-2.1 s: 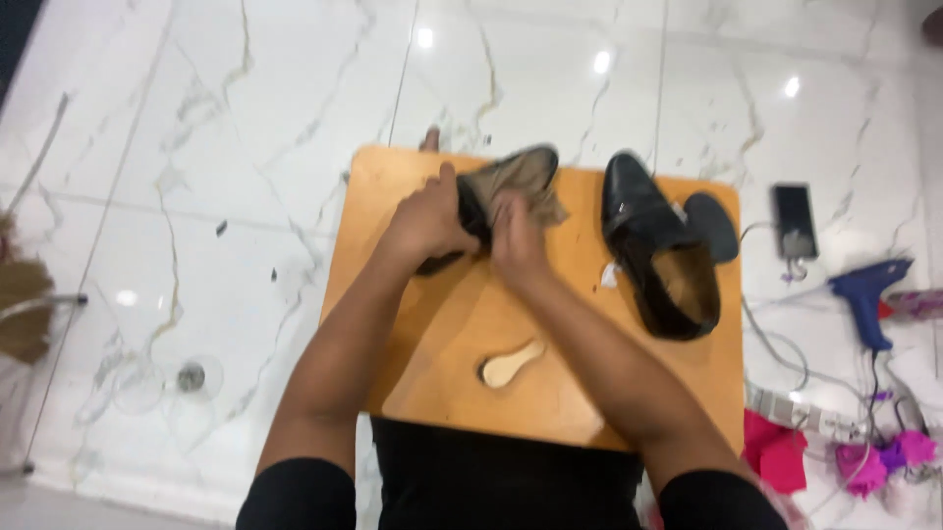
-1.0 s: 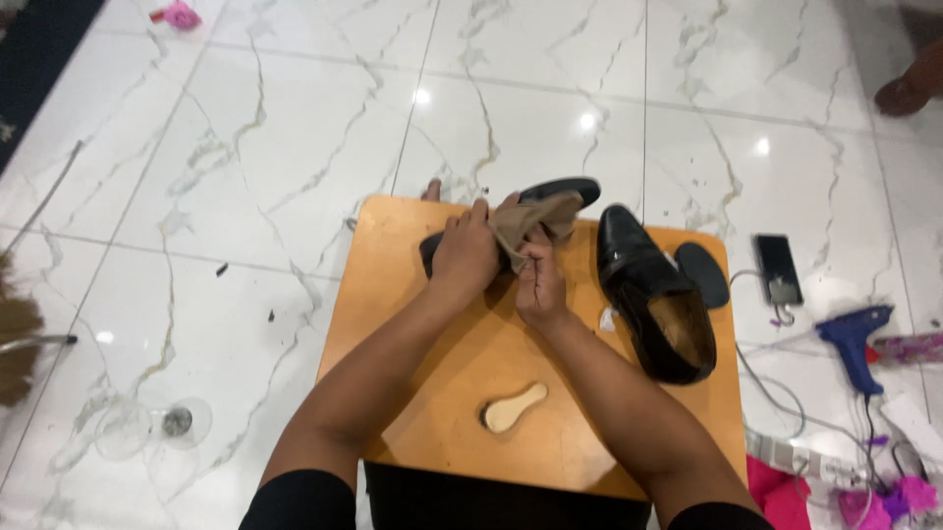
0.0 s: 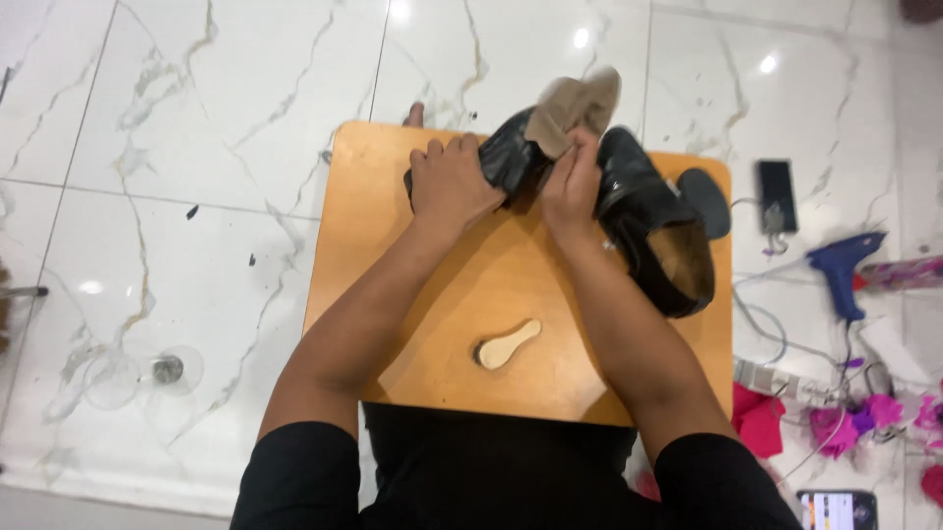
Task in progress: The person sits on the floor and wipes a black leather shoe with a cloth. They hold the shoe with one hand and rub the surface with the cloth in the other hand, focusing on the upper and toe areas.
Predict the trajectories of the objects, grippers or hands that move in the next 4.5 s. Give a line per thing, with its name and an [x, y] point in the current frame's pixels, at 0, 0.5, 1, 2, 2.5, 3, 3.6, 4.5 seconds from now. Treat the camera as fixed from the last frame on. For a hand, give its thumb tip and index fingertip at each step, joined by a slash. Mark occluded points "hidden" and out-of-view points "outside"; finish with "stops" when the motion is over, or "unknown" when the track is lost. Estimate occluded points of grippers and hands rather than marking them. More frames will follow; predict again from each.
black leather shoe: [508, 150] [496, 147] [501, 156] [501, 155] [485, 151] [483, 158] stops
tan cloth: [573, 110] [513, 135] [581, 112] [560, 129] [519, 141] [521, 157] [546, 130] [534, 140]
left hand: [498, 187]/[470, 155] [495, 177]/[468, 146] [480, 171]/[464, 170] [479, 164]/[459, 157] [475, 153]/[457, 150] [471, 154]/[441, 133] [472, 157]/[453, 179] [472, 155]/[452, 183]
right hand: [572, 153]/[562, 136] [522, 177]/[510, 177] [563, 150]/[560, 130] [538, 168]/[528, 164] [513, 179]/[509, 172] [494, 208]/[489, 206] [523, 176]/[518, 170] [529, 166]/[524, 156]

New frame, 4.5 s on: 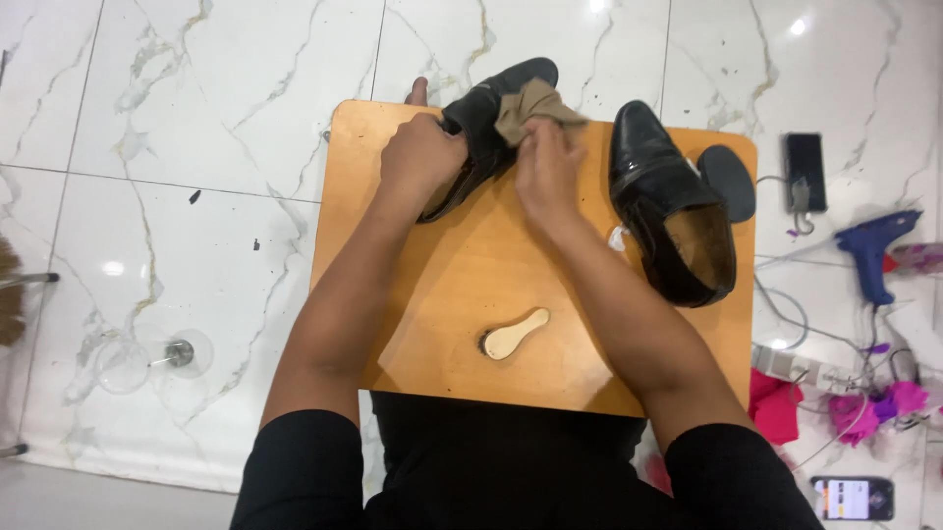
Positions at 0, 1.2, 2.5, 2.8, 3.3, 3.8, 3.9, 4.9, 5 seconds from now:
tan cloth: [533, 112] [533, 126] [533, 119] [540, 115] [505, 147] [519, 127] [499, 151] [505, 145] [544, 111]
left hand: [468, 129]/[448, 160] [464, 146]/[451, 148] [479, 130]/[462, 144] [477, 135]/[462, 158] [467, 133]/[457, 148] [476, 125]/[458, 151] [461, 137]/[450, 148] [471, 128]/[456, 143] [471, 128]/[457, 152]
right hand: [529, 141]/[523, 130] [523, 148]/[517, 149] [528, 165]/[516, 157] [532, 162]/[518, 156] [506, 191]/[491, 190] [498, 182]/[487, 177] [496, 195]/[485, 191] [502, 187]/[487, 190] [541, 139]/[527, 149]

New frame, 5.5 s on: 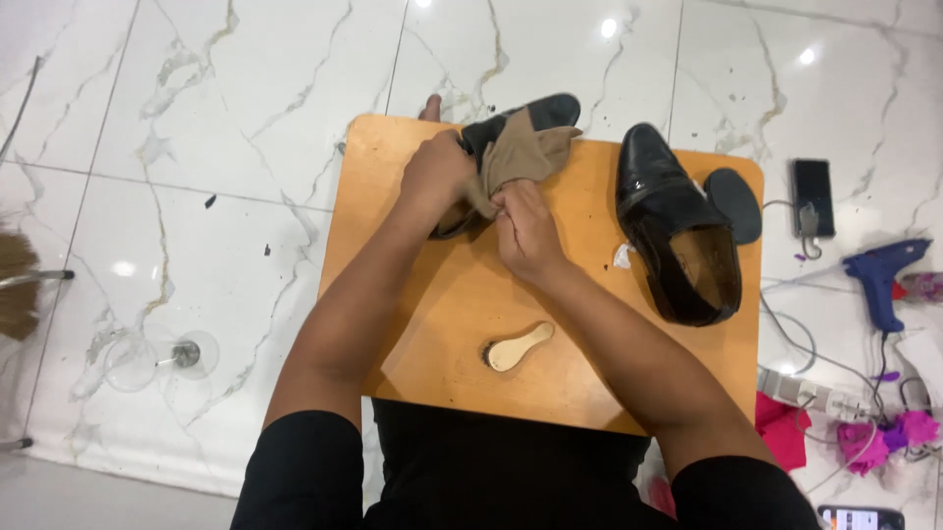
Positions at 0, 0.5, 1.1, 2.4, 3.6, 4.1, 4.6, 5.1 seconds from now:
black leather shoe: [494, 159] [495, 160] [495, 167] [501, 168] [493, 169] [492, 171] [498, 178] [506, 177]
tan cloth: [520, 155] [543, 157] [580, 214] [626, 241] [516, 160] [501, 142] [485, 153] [559, 138]
left hand: [487, 188]/[461, 160] [482, 138]/[467, 167] [478, 147]/[457, 169] [478, 157]/[462, 171] [474, 153]/[458, 172] [476, 157]/[469, 162] [485, 159]/[467, 156] [485, 164]/[470, 187]
right hand: [502, 206]/[491, 211] [575, 171]/[564, 159] [584, 151]/[565, 163] [618, 211]/[617, 199] [506, 174]/[522, 170] [502, 172]/[510, 116] [468, 240]/[487, 155] [525, 158]/[566, 113]

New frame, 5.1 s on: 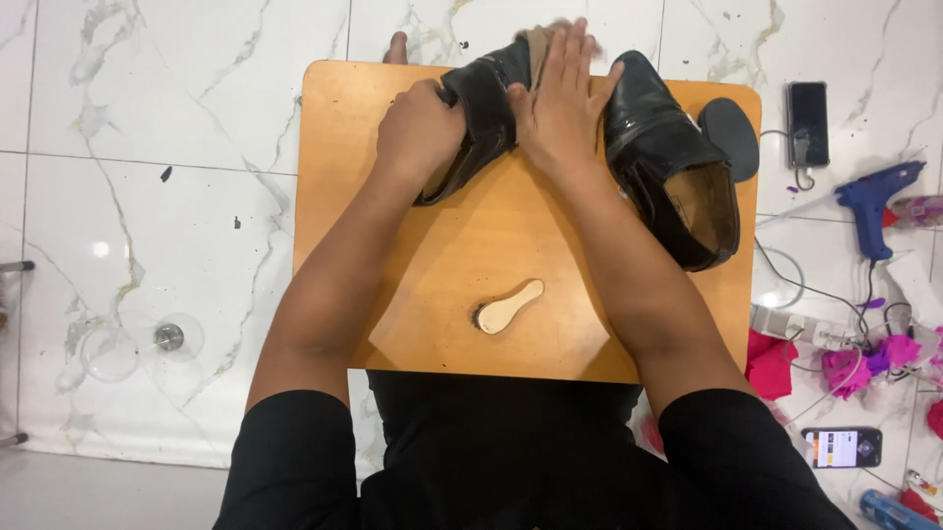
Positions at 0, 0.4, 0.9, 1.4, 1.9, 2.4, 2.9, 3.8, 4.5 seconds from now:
black leather shoe: [492, 110] [482, 111] [485, 106] [492, 117] [470, 65] [475, 72] [486, 60] [476, 74] [498, 79]
tan cloth: [551, 59] [535, 62] [544, 43] [552, 72] [518, 79] [507, 118] [756, 94] [540, 97] [491, 105]
left hand: [466, 96]/[451, 124] [464, 93]/[447, 123] [464, 89]/[448, 123] [465, 99]/[464, 128] [462, 78]/[459, 67] [460, 77]/[461, 63] [416, 105]/[424, 90] [479, 106]/[495, 81] [459, 95]/[475, 82]
right hand: [512, 86]/[560, 26] [481, 152]/[502, 68] [532, 67]/[544, 16] [591, 68]/[587, 30] [474, 162]/[505, 96] [505, 133]/[493, 122] [702, 59]/[750, 35] [509, 98]/[518, 61] [446, 158]/[447, 114]

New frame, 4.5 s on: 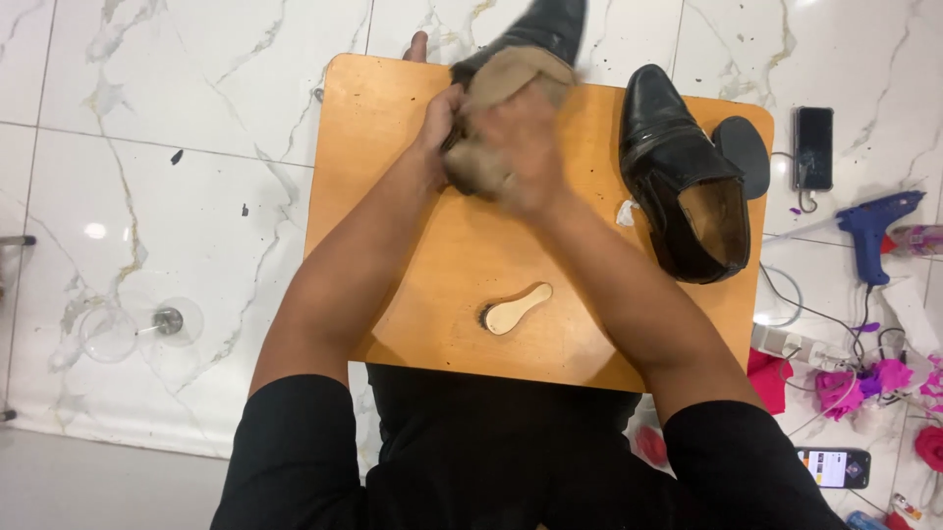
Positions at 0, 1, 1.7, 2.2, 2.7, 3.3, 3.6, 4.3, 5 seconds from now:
black leather shoe: [513, 88] [505, 104] [523, 144] [509, 151] [522, 140] [524, 111] [527, 107] [528, 105] [526, 115]
tan cloth: [510, 110] [524, 108] [594, 69] [577, 101] [574, 102] [574, 73] [510, 131] [498, 135] [515, 124]
left hand: [475, 101]/[491, 90] [473, 121]/[487, 127] [491, 171]/[492, 133] [460, 187]/[445, 120] [459, 168]/[479, 110] [467, 192]/[451, 111] [477, 187]/[446, 116] [484, 190]/[445, 122] [475, 184]/[486, 143]
right hand: [463, 159]/[467, 116] [496, 127]/[490, 118] [567, 85]/[570, 50] [555, 104]/[537, 73] [532, 121]/[505, 103] [580, 78]/[603, 35] [489, 158]/[474, 136] [479, 137]/[475, 110] [525, 119]/[513, 97]

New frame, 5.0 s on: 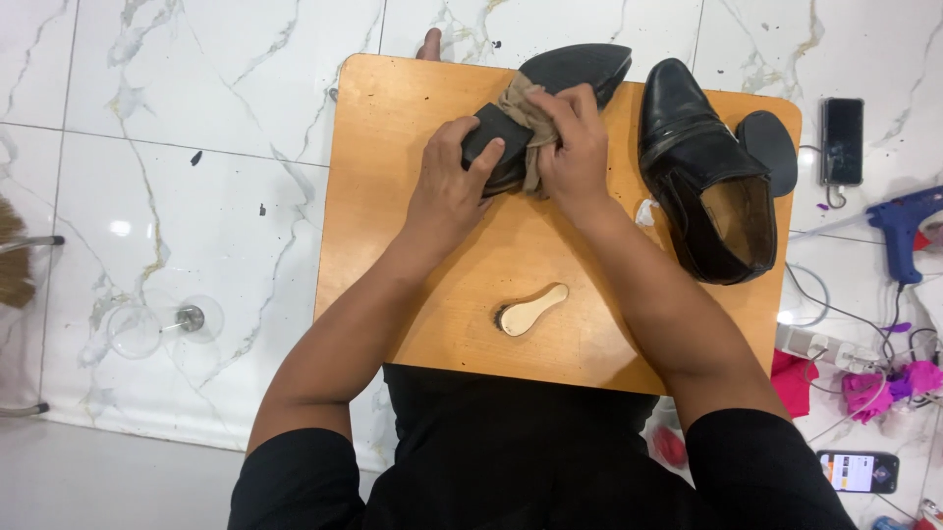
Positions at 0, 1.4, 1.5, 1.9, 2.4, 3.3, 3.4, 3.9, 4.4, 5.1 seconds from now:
black leather shoe: [542, 112] [511, 97] [508, 96] [513, 113] [511, 158] [510, 167] [510, 167] [510, 167] [507, 134] [509, 128]
tan cloth: [530, 121] [576, 75] [543, 106] [555, 86] [655, 97] [590, 40] [607, 51] [532, 144] [519, 124] [507, 112]
left hand: [490, 181]/[501, 141] [466, 172]/[430, 121] [459, 172]/[424, 119] [456, 164]/[428, 129] [458, 205]/[419, 225] outside/[528, 7] [547, 59]/[556, 35] [491, 236]/[434, 131] [473, 220]/[448, 136] [477, 224]/[439, 145]
right hand: [542, 114]/[529, 93] [572, 129]/[535, 75] [529, 151]/[514, 94] [566, 103]/[559, 88] [695, 41]/[670, 34] outside/[695, 14] [608, 38]/[617, 39] [554, 115]/[541, 95] [492, 109]/[479, 71] [496, 128]/[474, 106]

